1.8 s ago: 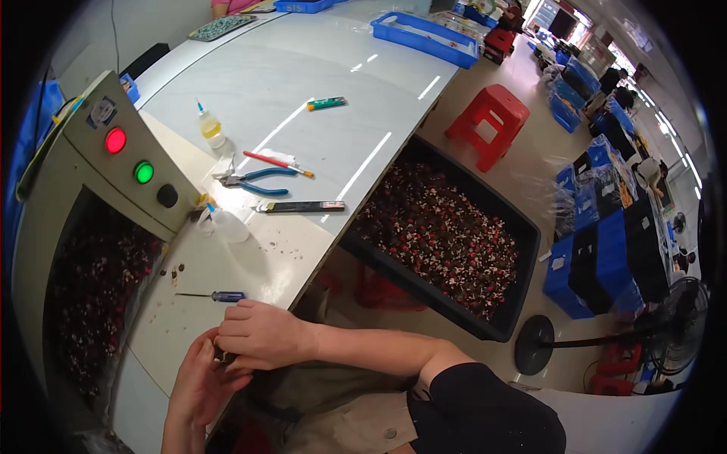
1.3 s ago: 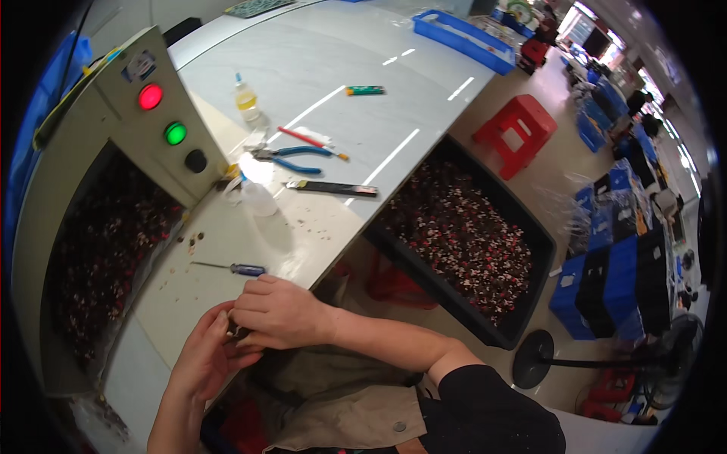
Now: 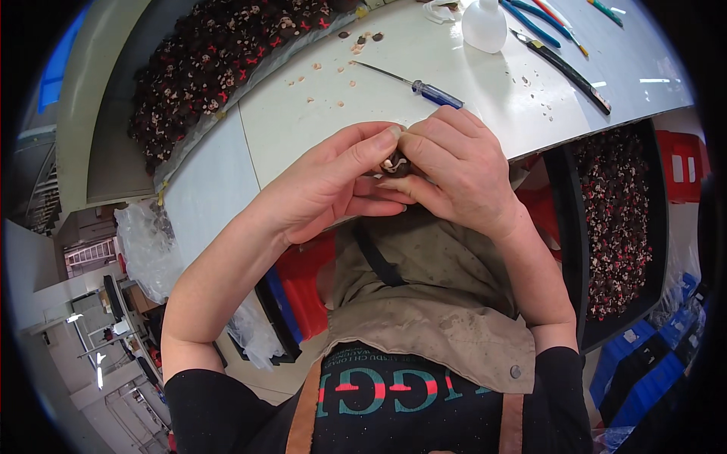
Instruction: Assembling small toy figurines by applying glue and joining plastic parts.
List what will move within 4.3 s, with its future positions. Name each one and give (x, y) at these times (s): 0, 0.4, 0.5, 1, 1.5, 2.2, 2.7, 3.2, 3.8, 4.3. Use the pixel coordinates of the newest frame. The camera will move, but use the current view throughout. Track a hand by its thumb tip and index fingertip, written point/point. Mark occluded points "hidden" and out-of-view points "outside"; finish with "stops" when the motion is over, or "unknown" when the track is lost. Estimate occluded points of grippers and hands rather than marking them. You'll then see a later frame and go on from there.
small brown-haired doll figurine with red bow: (395, 165) (396, 164) (396, 164) (393, 163) (390, 165) (409, 276) (408, 263) (410, 259) (411, 258) (411, 268)
right hand: (398, 179)/(408, 147) (398, 176)/(411, 148) (397, 176)/(410, 148) (394, 180)/(405, 147) (391, 176)/(399, 147) (424, 277)/(416, 257) (418, 277)/(422, 249) (428, 262)/(423, 243) (427, 266)/(429, 248) (430, 276)/(431, 250)

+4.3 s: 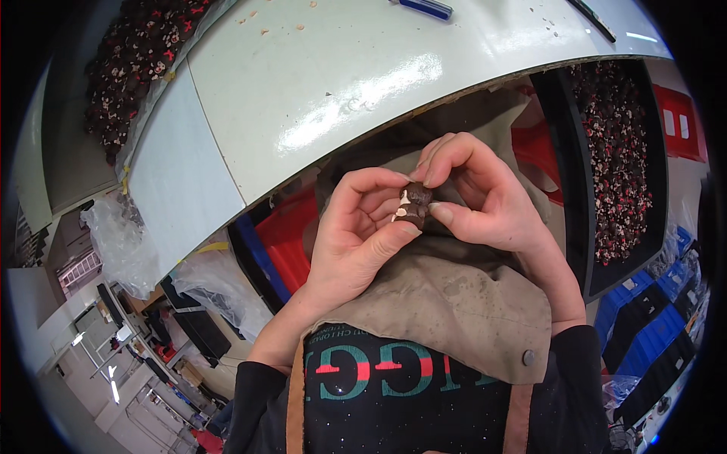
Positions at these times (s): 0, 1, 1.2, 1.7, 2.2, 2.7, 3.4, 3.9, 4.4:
small brown-haired doll figurine with red bow: (413, 205) (416, 215) (417, 216) (403, 203) (311, 193) (287, 127) (280, 132) stops
left hand: (414, 226)/(399, 172) (429, 251)/(365, 143) (427, 251)/(361, 148) (416, 232)/(353, 142) (341, 228)/(276, 144) (326, 153)/(228, 79) (321, 160)/(223, 91) (315, 161)/(222, 95) (314, 165)/(224, 88)
right hand: (438, 214)/(438, 179) (439, 221)/(436, 167) (439, 221)/(435, 168) (459, 175)/(454, 129) outside outside (364, 102)/(285, 101) (367, 121)/(300, 114) (350, 118)/(282, 112)

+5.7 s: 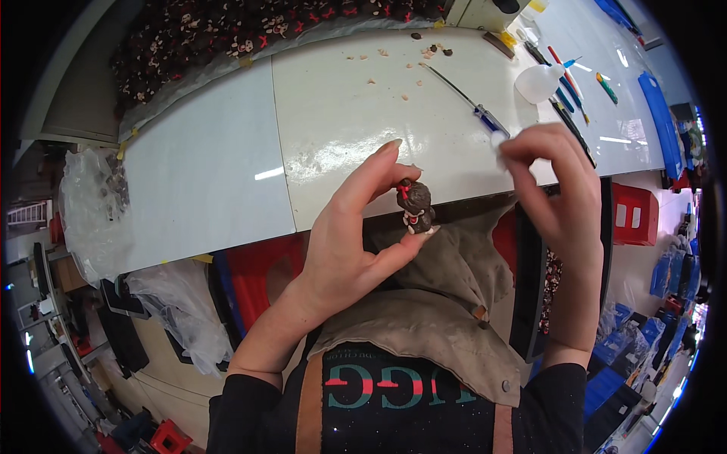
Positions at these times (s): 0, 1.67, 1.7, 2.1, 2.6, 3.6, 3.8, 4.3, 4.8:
small brown-haired doll figurine with red bow: (415, 207) (427, 260) (427, 261) (415, 260) (415, 252) (416, 256) (416, 257) (409, 260) (411, 261)
white glue bottle with blue nozzle: (538, 82) (538, 82) (538, 82) (531, 94) (534, 233) (538, 257) (536, 259) (524, 268) (500, 277)
crumpled white tissue: (499, 145) (470, 129) stops
left hand: (423, 233)/(393, 142) (428, 288)/(433, 230) (427, 289)/(431, 231) (420, 286)/(420, 230) (418, 272)/(419, 229) (410, 281)/(384, 181) (408, 282)/(377, 183) (405, 279)/(383, 203) (420, 294)/(381, 187)
right hand: (516, 166)/(512, 149) (549, 88)/(568, 74) (546, 87)/(567, 73) (524, 85)/(535, 74) (511, 260)/(529, 214) (525, 299)/(524, 237) (528, 295)/(522, 237) (510, 302)/(512, 245) (487, 319)/(498, 265)

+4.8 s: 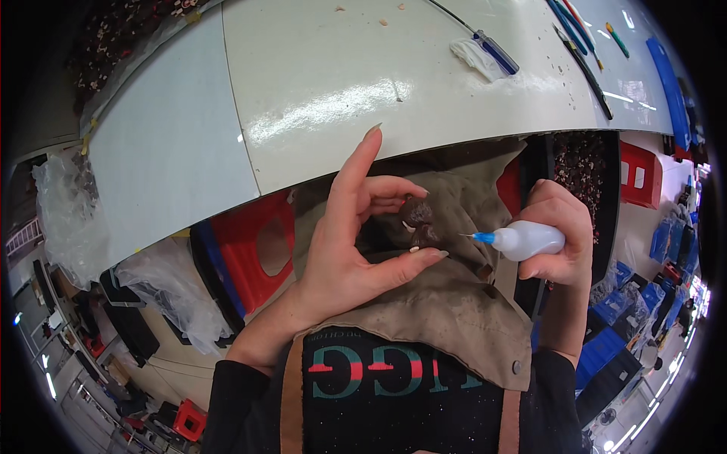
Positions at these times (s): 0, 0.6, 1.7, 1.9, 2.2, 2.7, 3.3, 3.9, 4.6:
small brown-haired doll figurine with red bow: (418, 222) (418, 224) (414, 224) (414, 220) (432, 191) (437, 107) (469, 109) (484, 115) (488, 112)
white glue bottle with blue nozzle: (525, 241) (514, 242) (515, 238) (516, 234) (585, 143) (547, 13) (562, 12) stops
left hand: (430, 263)/(372, 129) (431, 263)/(373, 138) (427, 256)/(374, 142) (427, 253)/(372, 137) (441, 220)/(381, 86) (437, 109)/(393, 16) (495, 98)/(440, 38) (510, 108)/(449, 45) (500, 110)/(455, 29)
right hand: (510, 290)/(521, 224) (499, 281)/(515, 227) (499, 274)/(516, 228) (501, 269)/(516, 223) (575, 152)/(566, 123) (537, 23)/(553, 11) (461, 151)/(498, 75) (483, 148)/(510, 96) (488, 142)/(517, 95)

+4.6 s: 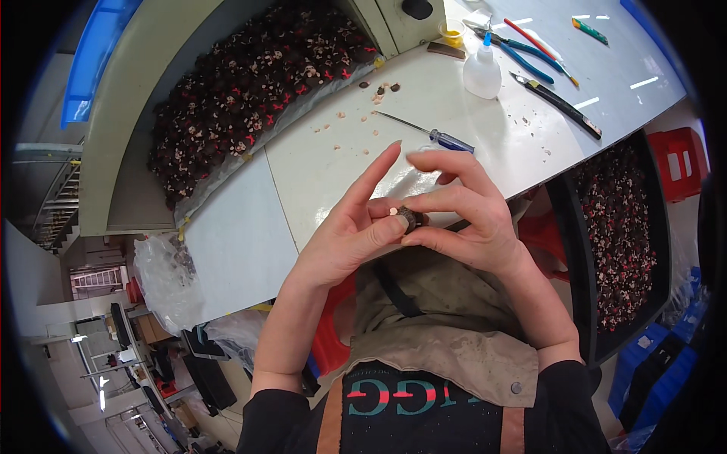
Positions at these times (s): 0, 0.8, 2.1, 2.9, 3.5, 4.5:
small brown-haired doll figurine with red bow: (407, 219) (446, 194) (399, 165) (384, 178) (413, 165) (419, 171)
left hand: (405, 219)/(390, 150) (432, 212)/(420, 143) (393, 164)/(383, 120) (381, 169)/(370, 129) (410, 163)/(395, 119) (414, 168)/(398, 121)
right hand: (412, 241)/(416, 202) (448, 217)/(448, 183) (406, 186)/(411, 160) (395, 194)/(400, 166) (420, 184)/(417, 152) (425, 188)/(425, 157)

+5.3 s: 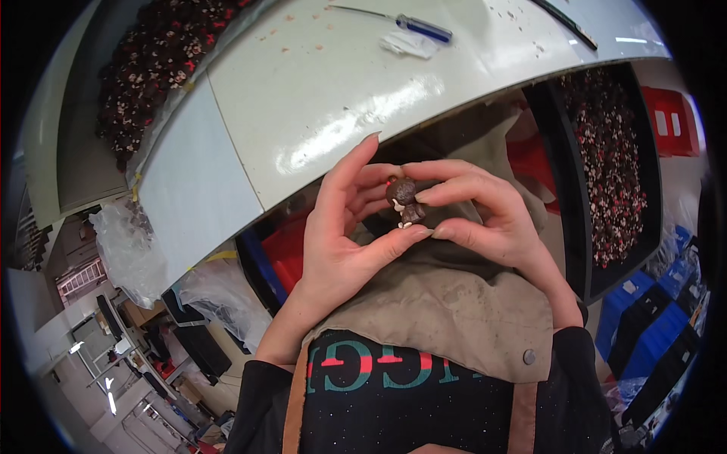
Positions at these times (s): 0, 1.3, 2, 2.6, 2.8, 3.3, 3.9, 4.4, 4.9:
small brown-haired doll figurine with red bow: (404, 201) (406, 201) (394, 194) (401, 178) (397, 178) (345, 75) (362, 78) (364, 108) (370, 106)
left hand: (423, 235)/(372, 135) (418, 237)/(367, 146) (338, 172)/(376, 125) (351, 173)/(371, 106) (362, 171)/(372, 109) (295, 61)/(336, 34) (315, 52)/(346, 41) (326, 69)/(369, 57) (329, 69)/(371, 54)
right hand: (438, 236)/(427, 200) (437, 229)/(425, 185) (407, 216)/(399, 167) (411, 198)/(405, 148) (411, 203)/(407, 157) (353, 103)/(338, 56) (360, 115)/(357, 61) (365, 131)/(370, 86) (368, 128)/(386, 80)

